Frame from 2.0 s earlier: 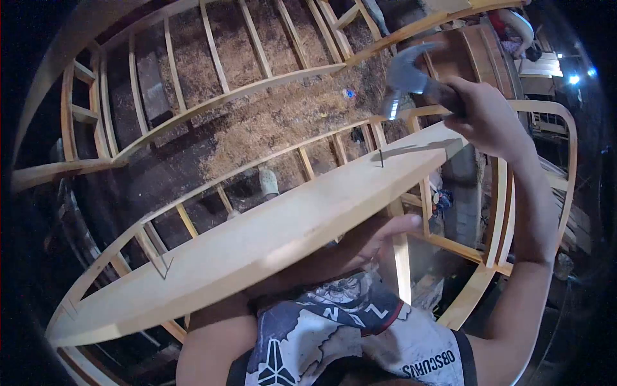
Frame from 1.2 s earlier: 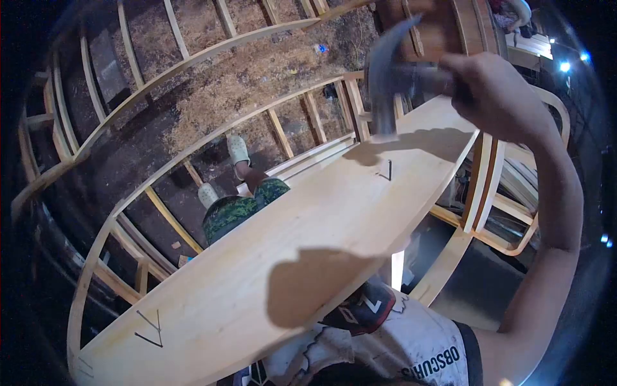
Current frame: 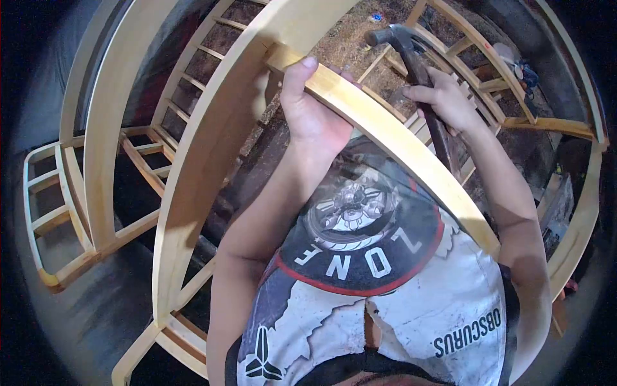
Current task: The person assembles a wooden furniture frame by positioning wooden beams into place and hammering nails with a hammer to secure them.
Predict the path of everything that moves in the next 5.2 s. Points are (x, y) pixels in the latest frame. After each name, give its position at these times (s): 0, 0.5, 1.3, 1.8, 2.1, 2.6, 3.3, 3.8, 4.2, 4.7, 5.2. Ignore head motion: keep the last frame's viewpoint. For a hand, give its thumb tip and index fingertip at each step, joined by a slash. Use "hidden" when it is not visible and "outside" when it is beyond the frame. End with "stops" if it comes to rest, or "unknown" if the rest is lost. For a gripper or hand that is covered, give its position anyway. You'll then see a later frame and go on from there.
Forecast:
claw hammer with dark handle: (416, 72) (438, 19) outside outside outside hidden outside outside outside outside (524, 123)
left hand: (309, 65)/(325, 69) (335, 105)/(359, 102) (377, 116)/(392, 99) (389, 114)/(402, 105) (390, 115)/(403, 110) (367, 106)/(395, 101) (381, 118)/(403, 108) (384, 127)/(406, 117) (382, 130)/(406, 120) (382, 132)/(406, 123) (371, 132)/(387, 115)
right hand: (407, 95)/(416, 92) (422, 60)/(432, 39) outside outside outside outside outside outside outside outside (498, 179)/(523, 150)

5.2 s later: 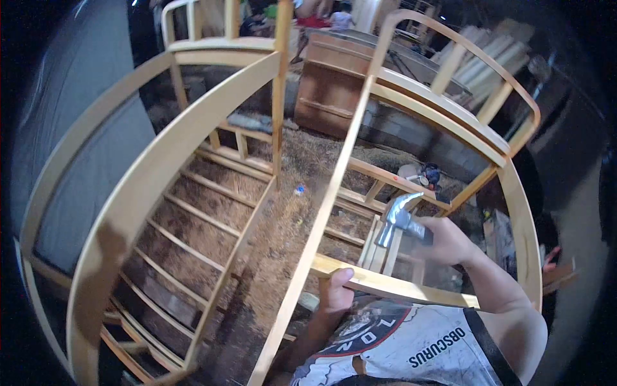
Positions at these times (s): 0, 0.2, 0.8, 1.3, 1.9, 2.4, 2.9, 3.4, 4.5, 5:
claw hammer with dark handle: (413, 227) (419, 259) (423, 258) (424, 256) (423, 256) (427, 257) (423, 254) (422, 253) (377, 262) (370, 251)
left hand: (348, 273)/(350, 262) (344, 272)/(349, 270) outside outside outside unknown
right hand: (413, 255)/(419, 236) (422, 277)/(429, 265) (421, 279)/(420, 268) (422, 276)/(427, 271) (423, 275)/(426, 267) (424, 276)/(428, 270) (421, 275)/(426, 269) (421, 272)/(426, 267) (373, 272)/(383, 259) (373, 264)/(374, 252)

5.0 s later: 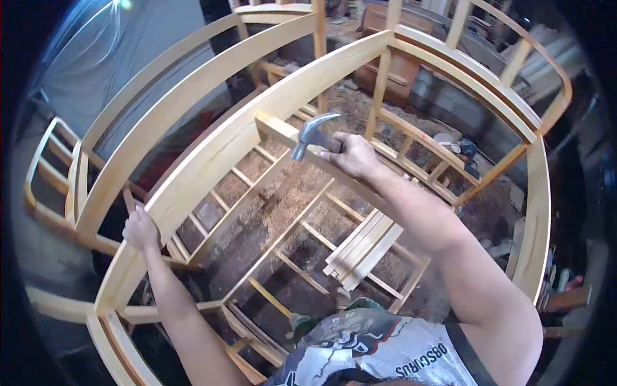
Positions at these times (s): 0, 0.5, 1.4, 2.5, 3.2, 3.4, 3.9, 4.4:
claw hammer with dark handle: (325, 142) (370, 184) (439, 241) hidden (437, 244) (429, 237) (412, 231) (399, 234)
reddish wooden beam: hidden hidden hidden (367, 243) (341, 288) (332, 305) (334, 318) (336, 334)
left hand: (139, 204)/(138, 215) (140, 210)/(142, 222) (164, 237)/(160, 236) (345, 280)/(344, 276) (323, 324)/(332, 328) (318, 328)/(330, 334) (327, 326)/(335, 331) (331, 332)/(345, 338)
right hand: (322, 154)/(334, 148) (374, 198)/(381, 180) (425, 228)/(440, 214) (430, 235)/(440, 227) (430, 236)/(439, 226) (428, 238)/(435, 229) (421, 236)/(431, 222) (414, 237)/(423, 229)

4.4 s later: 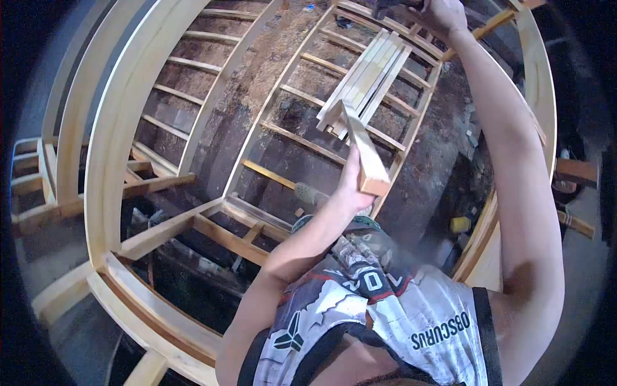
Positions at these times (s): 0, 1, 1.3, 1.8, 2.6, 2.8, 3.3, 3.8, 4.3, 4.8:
claw hammer with dark handle: (395, 5) (411, 1) (427, 9) (419, 3) (475, 165) (486, 200) (566, 274) (535, 279) stops
reddish wooden beam: (361, 145) (370, 132) (363, 143) (349, 148) (356, 149) (362, 137) (435, 168) (432, 171) (422, 169) (423, 166)
left hand: (354, 143)/(373, 150) (362, 122)/(378, 126) (356, 125)/(369, 130) (350, 134)/(362, 142) (338, 131)/(351, 123) (375, 104)/(388, 103) (335, 94)/(338, 95) (382, 97)/(371, 92) (368, 98)/(358, 93) (376, 94)/(366, 93)
right hand: (412, 5)/outside (427, 8)/outside (437, 18)/(442, 1) (428, 12)/outside (463, 201)/(467, 161) (487, 221)/(498, 188) (555, 271)/(570, 252) (525, 290)/(535, 274) stops

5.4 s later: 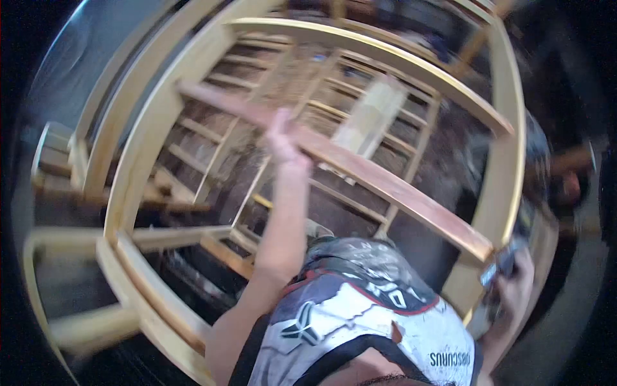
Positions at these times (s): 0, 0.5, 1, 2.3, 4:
claw hammer with dark handle: (503, 262) (497, 250) (538, 245) (455, 270) hidden
reddish wooden beam: (328, 154) (343, 184) (349, 155) (407, 176) (381, 157)
left hand: (283, 108)/(285, 109) (275, 116)/(279, 124) (272, 92)/(274, 95) (453, 248)/(474, 223) (467, 222)/(474, 214)
right hand: (497, 276)/(501, 255) (485, 266)/(500, 245) (541, 233)/(538, 223) (451, 258)/(446, 255) (556, 158)/(556, 152)

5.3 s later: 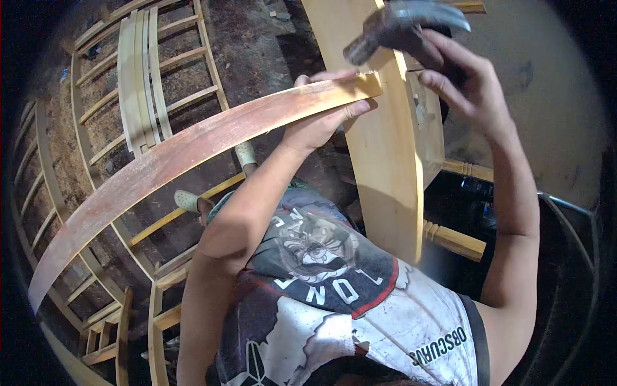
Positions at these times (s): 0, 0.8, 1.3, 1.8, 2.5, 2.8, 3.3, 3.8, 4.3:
claw hammer with dark handle: (424, 48) (420, 79) (387, 28) (362, 28) (466, 54) (450, 86) (426, 100) (432, 99) (450, 129)
reddish wooden beam: (178, 154) (184, 152) (188, 146) (192, 145) (189, 159) (174, 166) (178, 157) (178, 156) (136, 175)
left hand: (368, 106)/(358, 87) (372, 111)/(363, 95) (348, 108)/(334, 88) (354, 109)/(342, 95) (349, 108)/(333, 85) (325, 116)/(314, 86) (339, 108)/(336, 87) (340, 108)/(334, 88) (143, 248)/(154, 224)
right hand: (423, 77)/(420, 33) (415, 103)/(417, 71) (414, 46)/(388, 13) (387, 34)/(363, 19) (466, 77)/(468, 41) (448, 117)/(454, 84) (425, 129)/(426, 102) (430, 128)/(435, 96) (443, 177)/(448, 143)

